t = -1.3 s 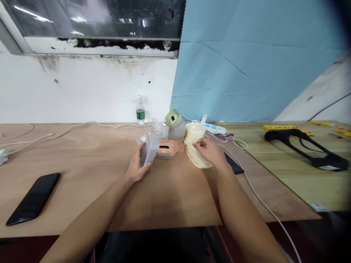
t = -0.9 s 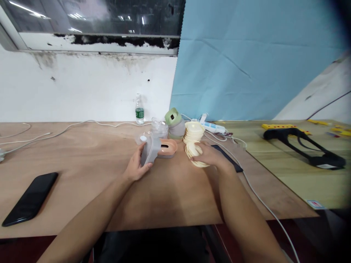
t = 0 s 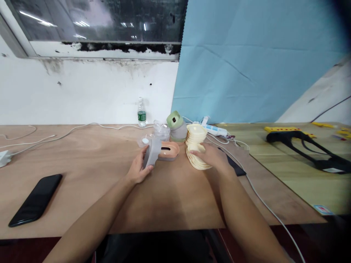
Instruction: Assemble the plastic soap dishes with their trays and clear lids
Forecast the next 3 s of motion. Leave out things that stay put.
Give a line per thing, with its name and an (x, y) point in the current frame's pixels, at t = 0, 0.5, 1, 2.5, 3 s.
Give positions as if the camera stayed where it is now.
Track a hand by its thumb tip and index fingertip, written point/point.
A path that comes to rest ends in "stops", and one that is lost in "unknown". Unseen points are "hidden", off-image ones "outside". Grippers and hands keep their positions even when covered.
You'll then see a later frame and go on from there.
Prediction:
gray slotted soap dish: (153, 151) (153, 151) (147, 153) (164, 144) (162, 143)
left hand: (152, 165)/(147, 145) (157, 167)/(143, 142) (157, 170)/(153, 154) (156, 166)/(153, 148) (158, 170)/(153, 148)
right hand: (191, 150)/(199, 145) (172, 158)/(170, 149) (161, 169)/(153, 167) (171, 153)/(171, 146) (169, 154)/(170, 144)

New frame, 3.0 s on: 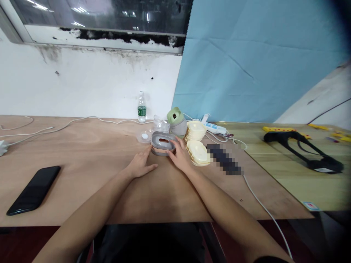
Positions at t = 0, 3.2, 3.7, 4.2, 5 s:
cream oval tray: (198, 150) (202, 156) (201, 158) (197, 154) (191, 148)
left hand: (157, 165)/(153, 144) (158, 167)/(153, 148) (158, 167)/(152, 148) (158, 168)/(154, 150) (158, 168)/(154, 153)
right hand: (169, 151)/(170, 140) (196, 155)/(198, 146) (192, 156)/(193, 151) unknown

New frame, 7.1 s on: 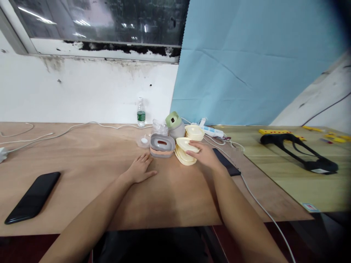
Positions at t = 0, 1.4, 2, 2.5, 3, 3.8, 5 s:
gray slotted soap dish: (162, 143) (162, 143) (163, 142) (165, 139) (156, 151) (155, 172) (155, 169)
cream oval tray: (188, 145) (155, 172) (155, 173) (155, 172) (154, 173) hidden hidden
left hand: (157, 172)/(153, 158) (149, 164)/(150, 160) (151, 165)/(150, 160) (153, 163)/(150, 156) (145, 156)/(141, 144) (149, 167)/(149, 161) (149, 160)/(148, 155)
right hand: (187, 151)/(188, 144) (166, 163)/(168, 164) (172, 151)/(168, 150) (173, 151)/(169, 151) (168, 161)/(170, 152) (162, 161)/(161, 164) (161, 160)/(160, 162)

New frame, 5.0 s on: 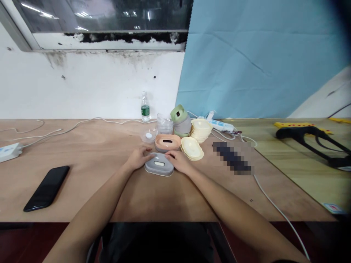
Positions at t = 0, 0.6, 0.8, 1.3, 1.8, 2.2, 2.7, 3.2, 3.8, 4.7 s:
gray slotted soap dish: (159, 164) (159, 166) (159, 166) (159, 166) (159, 166) (159, 166) (159, 167) (158, 163) (150, 163) (121, 135)
clear lid with round sticker: (149, 135) (147, 134) (146, 131) (159, 144) (161, 154) (159, 160) (160, 161) (158, 158) (148, 158) (121, 132)
left hand: (153, 155)/(152, 150) (146, 141)/(144, 140) (141, 137)/(140, 139) (144, 141)/(144, 152) (148, 145)/(151, 154) (148, 152)/(152, 154) (151, 154)/(153, 153) (149, 152)/(151, 150) (146, 149)/(146, 145) (124, 142)/(127, 138)
right hand: (166, 155)/(164, 157) (165, 156)/(164, 158) (165, 157)/(163, 158) (164, 162)/(172, 139) (167, 168)/(168, 144) (168, 176)/(163, 151) (170, 177)/(163, 151) (167, 171)/(162, 150) (166, 161)/(162, 158) (193, 141)/(192, 141)

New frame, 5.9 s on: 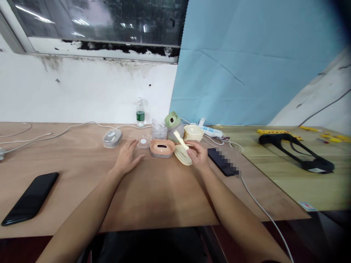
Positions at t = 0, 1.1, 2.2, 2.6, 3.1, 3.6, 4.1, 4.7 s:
peach slotted soap dish: (162, 147) (162, 148) (156, 173) stops
cream oval tray: (182, 140) (156, 174) hidden hidden hidden hidden hidden hidden
clear lid with round sticker: (143, 141) (143, 141) (143, 141) (143, 141) (144, 144) (158, 162) (157, 168) (157, 167)
left hand: (142, 155)/(138, 141) (149, 163)/(148, 156) (150, 166)/(147, 167) (144, 152)/(145, 144) (135, 145)/(133, 139) (147, 156)/(148, 148) (149, 162)/(150, 162) (150, 160)/(148, 164)
right hand: (187, 150)/(183, 144) (171, 155)/(168, 153) (162, 165)/(160, 164) (163, 164)/(159, 161) (165, 159)/(165, 148) (167, 156)/(171, 162) (164, 164)/(172, 168) (166, 162)/(166, 164)

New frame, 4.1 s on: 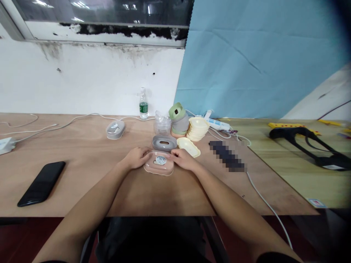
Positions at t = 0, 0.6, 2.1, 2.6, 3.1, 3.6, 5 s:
peach slotted soap dish: (159, 164) (159, 163) (159, 158) (161, 152) (135, 127) (112, 122) (114, 125)
clear lid with round sticker: (160, 160) (160, 159) (161, 154) (162, 146) (135, 122) (112, 118) (113, 121)
left hand: (152, 154)/(153, 154) (153, 151)/(151, 156) (149, 146)/(150, 150) (153, 157)/(153, 140) (133, 133)/(123, 121) (121, 128)/(102, 121) (150, 160)/(149, 149)
right hand: (167, 156)/(175, 161) (169, 154)/(170, 157) (167, 171)/(162, 145) (171, 162)/(167, 143) (169, 151)/(169, 140) (166, 155)/(165, 150) (180, 152)/(181, 148)

